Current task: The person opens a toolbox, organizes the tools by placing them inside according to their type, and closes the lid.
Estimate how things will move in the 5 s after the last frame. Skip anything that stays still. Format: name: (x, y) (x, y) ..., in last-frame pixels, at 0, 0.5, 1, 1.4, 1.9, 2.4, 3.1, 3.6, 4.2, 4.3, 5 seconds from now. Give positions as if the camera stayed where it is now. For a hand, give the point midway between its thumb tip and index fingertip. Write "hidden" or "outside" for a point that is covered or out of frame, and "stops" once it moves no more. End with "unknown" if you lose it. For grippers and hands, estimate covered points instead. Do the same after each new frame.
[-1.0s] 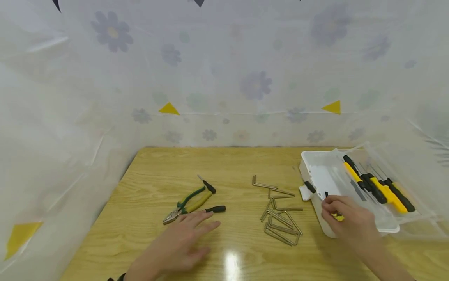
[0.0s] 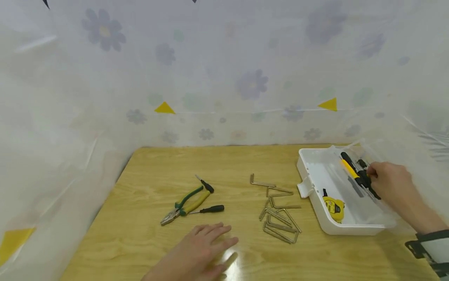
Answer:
small black-handled screwdriver: (212, 209) (212, 209) (212, 209) (211, 209) (246, 214) (254, 208) (258, 202) (296, 183) (373, 168) (372, 168) (356, 159)
left hand: (235, 252) (213, 240) (192, 236) (191, 238) (193, 239) (193, 239) (194, 239) (214, 239) (234, 250) stops
right hand: (375, 178) (342, 177) (247, 216) (225, 219) (248, 214) (260, 206) (270, 212) (306, 196) (383, 179) (382, 180) (366, 172)

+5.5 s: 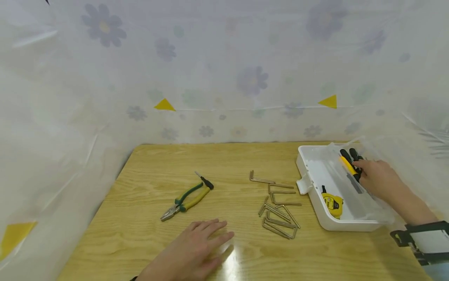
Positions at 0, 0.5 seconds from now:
left hand: (230, 246) (202, 224)
right hand: (361, 169) (323, 173)

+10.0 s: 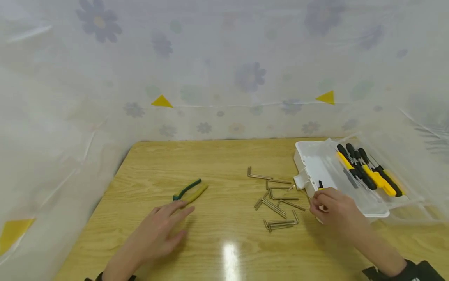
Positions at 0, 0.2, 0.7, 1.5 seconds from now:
metal hex key: (301, 191) (342, 171) (412, 172) (372, 142)
left hand: (194, 219) (209, 220) (236, 244) (233, 245)
right hand: (317, 205) (355, 185) (427, 181) (388, 153)

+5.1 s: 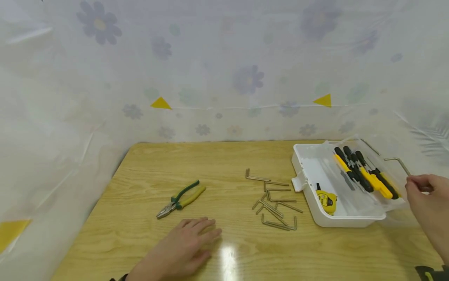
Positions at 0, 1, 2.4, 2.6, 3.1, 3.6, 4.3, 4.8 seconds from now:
metal hex key: (403, 165) (371, 160) stops
metal hex key: (283, 226) (283, 226) (283, 218) (285, 219) (282, 221) (300, 204) (383, 162) (406, 174)
left hand: (218, 242) (208, 234) (197, 224) (198, 225) (197, 225) (200, 226) (219, 239) (221, 242)
right hand: (414, 180) (379, 168) (290, 223) (289, 223) (283, 222) (311, 213) (395, 173) (424, 177)

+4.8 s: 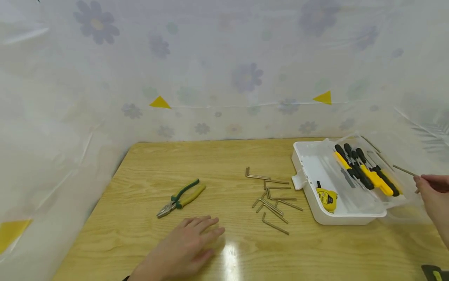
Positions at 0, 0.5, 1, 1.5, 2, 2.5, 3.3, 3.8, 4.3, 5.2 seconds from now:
metal hex key: (406, 172) (395, 169) stops
metal hex key: (274, 226) (274, 226) (274, 226) (273, 227) (278, 239) (279, 226) (356, 175) (408, 170) (395, 170) hidden
left hand: (221, 241) (217, 239) (203, 229) (204, 230) (203, 230) (202, 230) (222, 240) (221, 241) (218, 240) (203, 233)
right hand: (425, 174) (411, 175) (336, 192) (284, 242) (287, 242) (291, 237) (370, 194) (423, 180) (404, 174) (382, 175)

